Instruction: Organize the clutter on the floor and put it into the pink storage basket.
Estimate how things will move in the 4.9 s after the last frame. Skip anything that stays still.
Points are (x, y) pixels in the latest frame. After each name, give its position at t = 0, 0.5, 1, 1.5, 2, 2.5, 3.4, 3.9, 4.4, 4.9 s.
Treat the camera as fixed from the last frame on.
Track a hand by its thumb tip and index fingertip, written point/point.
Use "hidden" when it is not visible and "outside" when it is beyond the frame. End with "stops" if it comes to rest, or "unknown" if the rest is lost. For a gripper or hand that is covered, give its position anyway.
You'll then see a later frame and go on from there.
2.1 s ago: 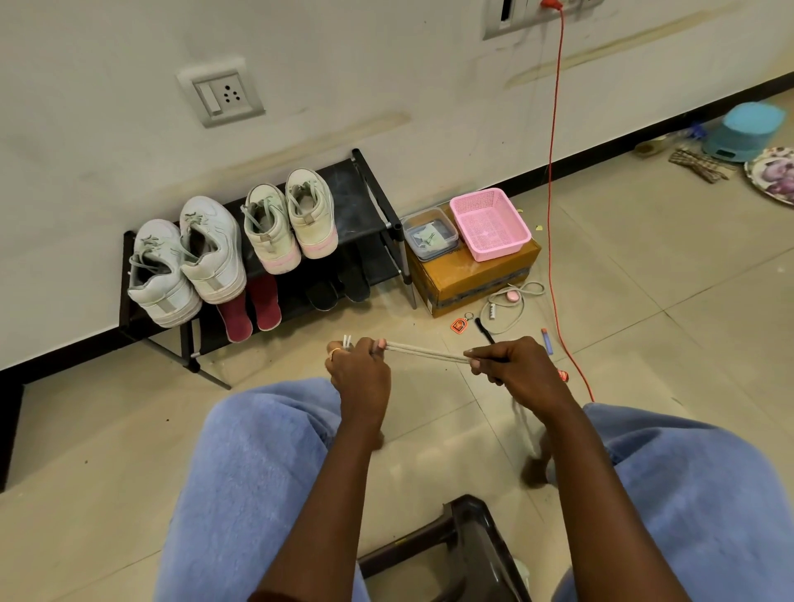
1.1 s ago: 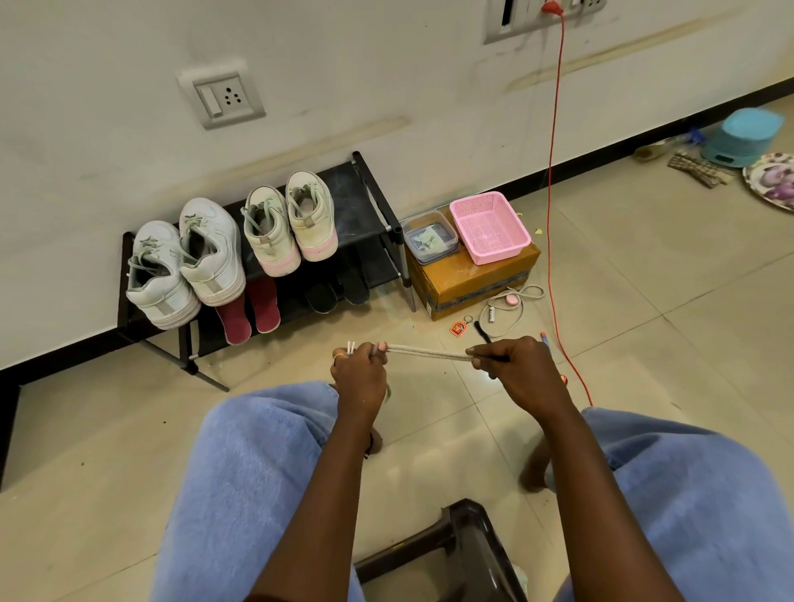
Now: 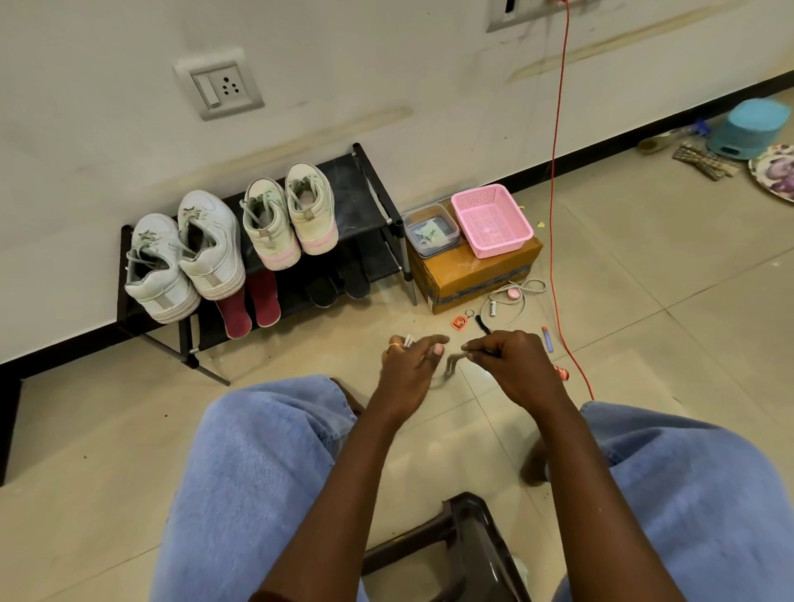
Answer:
grey shoelace: (452, 364) (449, 353) (444, 390) (447, 374) (436, 362) (431, 346) (413, 345) (415, 383) (424, 380) (453, 390)
left hand: (437, 345)/(445, 344) (430, 349)/(437, 352) (421, 337)/(440, 338) (433, 346)/(460, 335) (429, 345)/(450, 331) (433, 341)/(448, 321) (388, 321)/(397, 320) (340, 315)/(356, 318) (398, 315)/(402, 311) (435, 344)/(455, 338)
right hand: (469, 352)/(461, 342) (481, 353)/(475, 340) (447, 358)/(441, 347) (450, 339)/(462, 314) (439, 343)/(440, 325) (433, 338)/(443, 328) (418, 345)/(418, 335) (452, 402)/(435, 400) (473, 364)/(461, 354) (444, 354)/(440, 339)

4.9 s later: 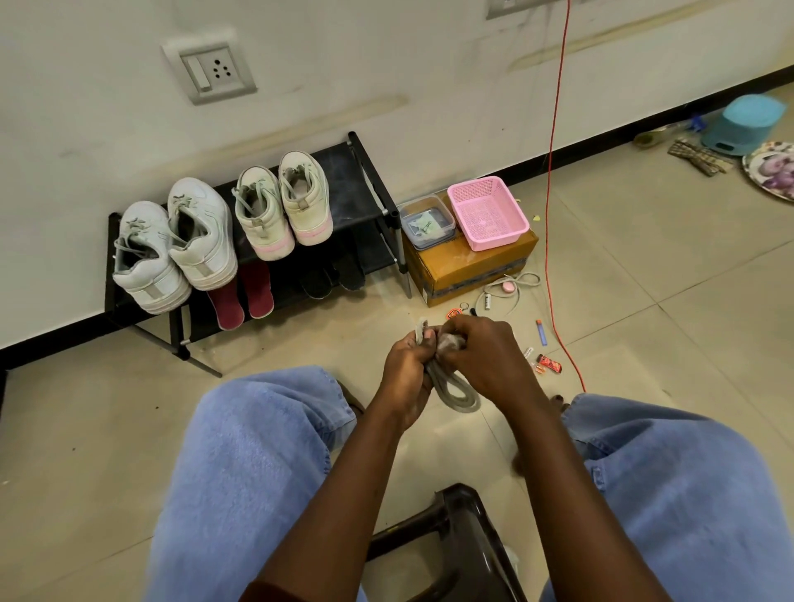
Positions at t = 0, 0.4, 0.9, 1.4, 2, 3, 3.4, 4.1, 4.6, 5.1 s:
grey shoelace: (449, 382) (447, 370) (465, 311) (488, 207) (476, 224) stops
grey shoelace: (505, 292) (505, 292) (505, 292) (505, 292) (505, 292) (505, 292) (503, 289) (468, 283) (447, 343) (472, 384)
left hand: (432, 336)/(452, 330) (432, 325)/(460, 328) (465, 288)/(474, 299) (495, 195)/(488, 207) (470, 213)/(469, 207) (469, 304)/(475, 303) (461, 316)/(468, 309) (458, 271)/(473, 278) (410, 287)/(424, 288) (474, 367)/(484, 386)
right hand: (440, 346)/(437, 331) (445, 332)/(456, 310) (456, 309)/(458, 313) (490, 223)/(492, 221) (477, 238)/(479, 236) (493, 316)/(495, 319) (485, 317)/(492, 321) (475, 317)/(468, 316) (491, 386)/(485, 386) (502, 352)/(499, 348)

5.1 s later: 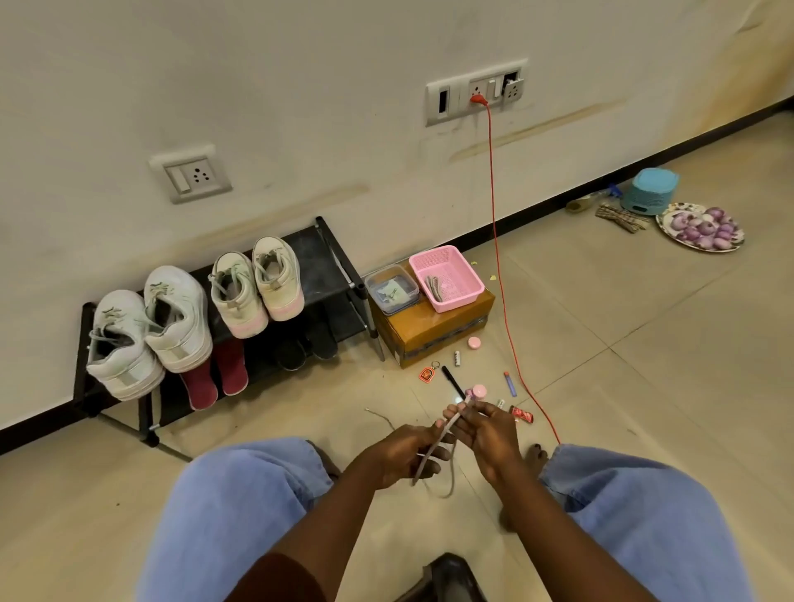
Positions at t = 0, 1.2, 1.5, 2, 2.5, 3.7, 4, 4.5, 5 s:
grey shoelace: (439, 443) (401, 430) (409, 423) (405, 394) (411, 407) (406, 381) (405, 383) (409, 379) (414, 368)
left hand: (440, 425)/(451, 444) (373, 393)/(384, 389) (417, 407)/(421, 420) (361, 402)/(360, 412) (422, 407)/(424, 412) (382, 394)/(385, 398) (385, 390)/(379, 379) (388, 389)/(390, 394) (346, 400)/(348, 407)
right hand: (464, 409)/(460, 406) (451, 411)/(443, 400) (428, 416)/(421, 412) (460, 403)/(454, 398) (427, 409)/(424, 401) (448, 392)/(444, 384) (449, 390)/(443, 381) (449, 391)/(441, 382) (491, 359)/(484, 349)

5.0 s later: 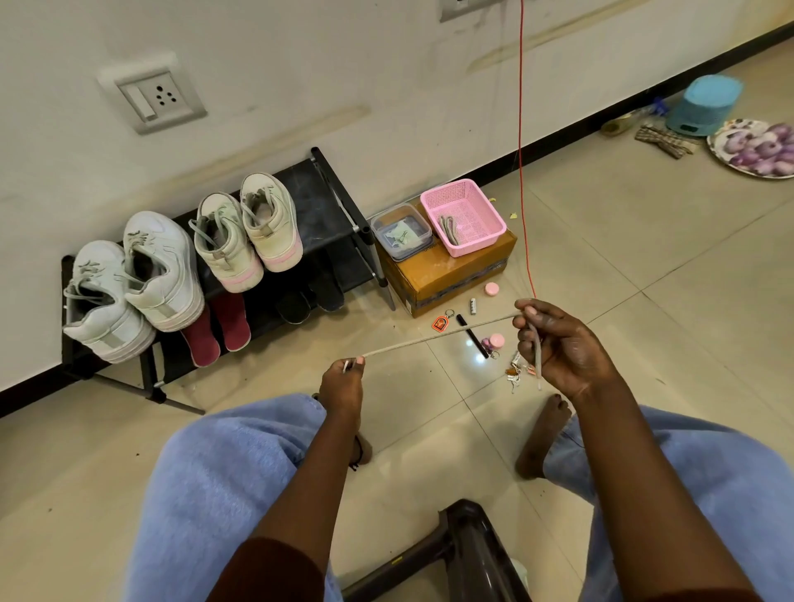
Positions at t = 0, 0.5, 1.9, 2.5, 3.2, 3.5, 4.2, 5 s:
grey shoelace: (437, 336) (440, 333) (443, 357) (451, 381) (418, 349) (433, 369) (431, 345) (439, 347)
left hand: (355, 358)/(358, 365) (350, 368)/(353, 380) (439, 336)/(445, 328) (443, 345)/(449, 337) (349, 314)/(353, 304) (408, 312)/(421, 297) (381, 332)/(383, 345) (398, 341)/(404, 354)
right hand: (527, 315)/(518, 303) (548, 294)/(539, 278) (445, 335)/(450, 330) (441, 340)/(444, 346) (463, 364)/(452, 362) (459, 350)/(452, 340) (482, 349)/(471, 344) (478, 352)/(469, 343)

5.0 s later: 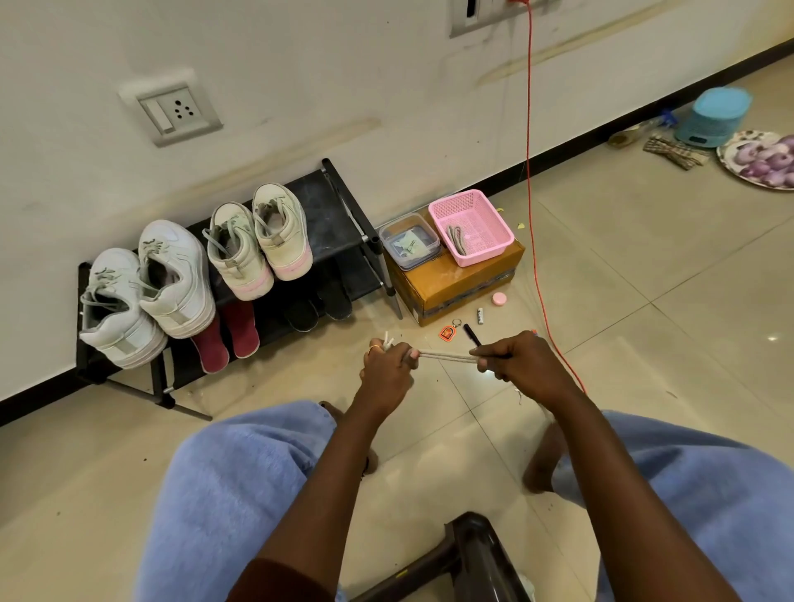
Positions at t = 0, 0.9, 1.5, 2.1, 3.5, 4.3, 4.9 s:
grey shoelace: (447, 357) (448, 354) (459, 408) (456, 399) (418, 384) (448, 396) (437, 342)
left hand: (406, 351)/(412, 364) (415, 350)/(418, 368) (411, 332)/(435, 335) (424, 332)/(448, 335) (356, 310)/(369, 320) (443, 342)/(465, 366) (446, 315)/(458, 334)
right hand: (486, 362)/(477, 354) (489, 358)/(479, 350) (459, 348)/(443, 338) (436, 336)/(444, 308) (473, 392)/(455, 388) (454, 357)/(457, 335) (441, 343)/(435, 349)

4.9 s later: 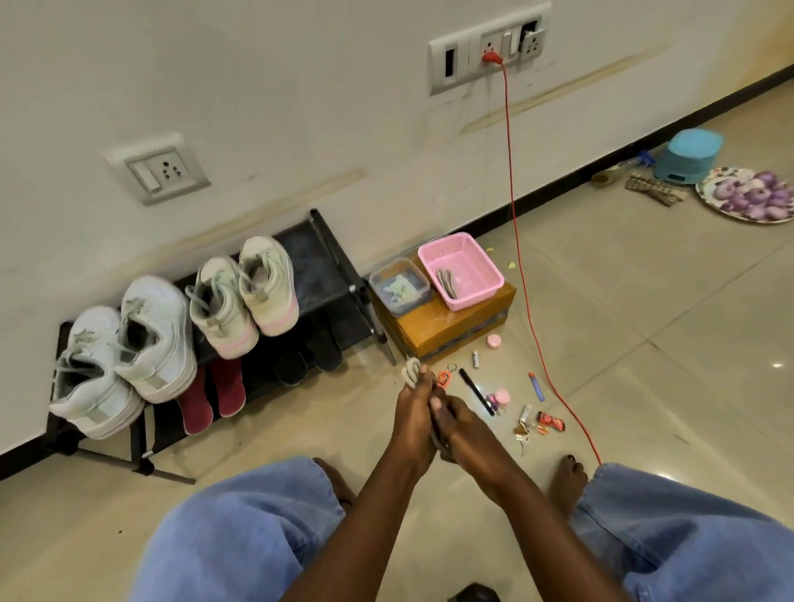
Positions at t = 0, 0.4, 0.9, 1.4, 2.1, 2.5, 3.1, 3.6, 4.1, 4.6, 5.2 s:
grey shoelace: (424, 397) (458, 295) (464, 254) (454, 284) (464, 276) stops
small pink round jar: (494, 341) (494, 341) (494, 341) (494, 341) (494, 341) (494, 341) (495, 345) (521, 294) (482, 268) (483, 274) (484, 281)
small pink round jar: (501, 397) (501, 397) (501, 397) (501, 397) (501, 397) (501, 397) (505, 391) (494, 317) (468, 259) (473, 272) (477, 270)
left hand: (433, 367)/(445, 388) (456, 280)/(472, 302) (468, 247)/(462, 257) (455, 264)/(450, 261) (485, 298)/(482, 301) (498, 392)/(490, 374) (500, 394)/(497, 381) (491, 330)/(490, 309) (470, 263)/(464, 248) (470, 274)/(469, 265) (492, 299)/(495, 298)
right hand: (428, 399)/(422, 404) (456, 321)/(444, 327) (468, 264)/(467, 266) (455, 286)/(457, 281) (501, 309)/(497, 310) (498, 343)/(493, 330) (498, 346)/(492, 337) (518, 299)/(522, 286) (479, 275)/(485, 260) (481, 282)/(480, 271) (520, 324)/(518, 320)

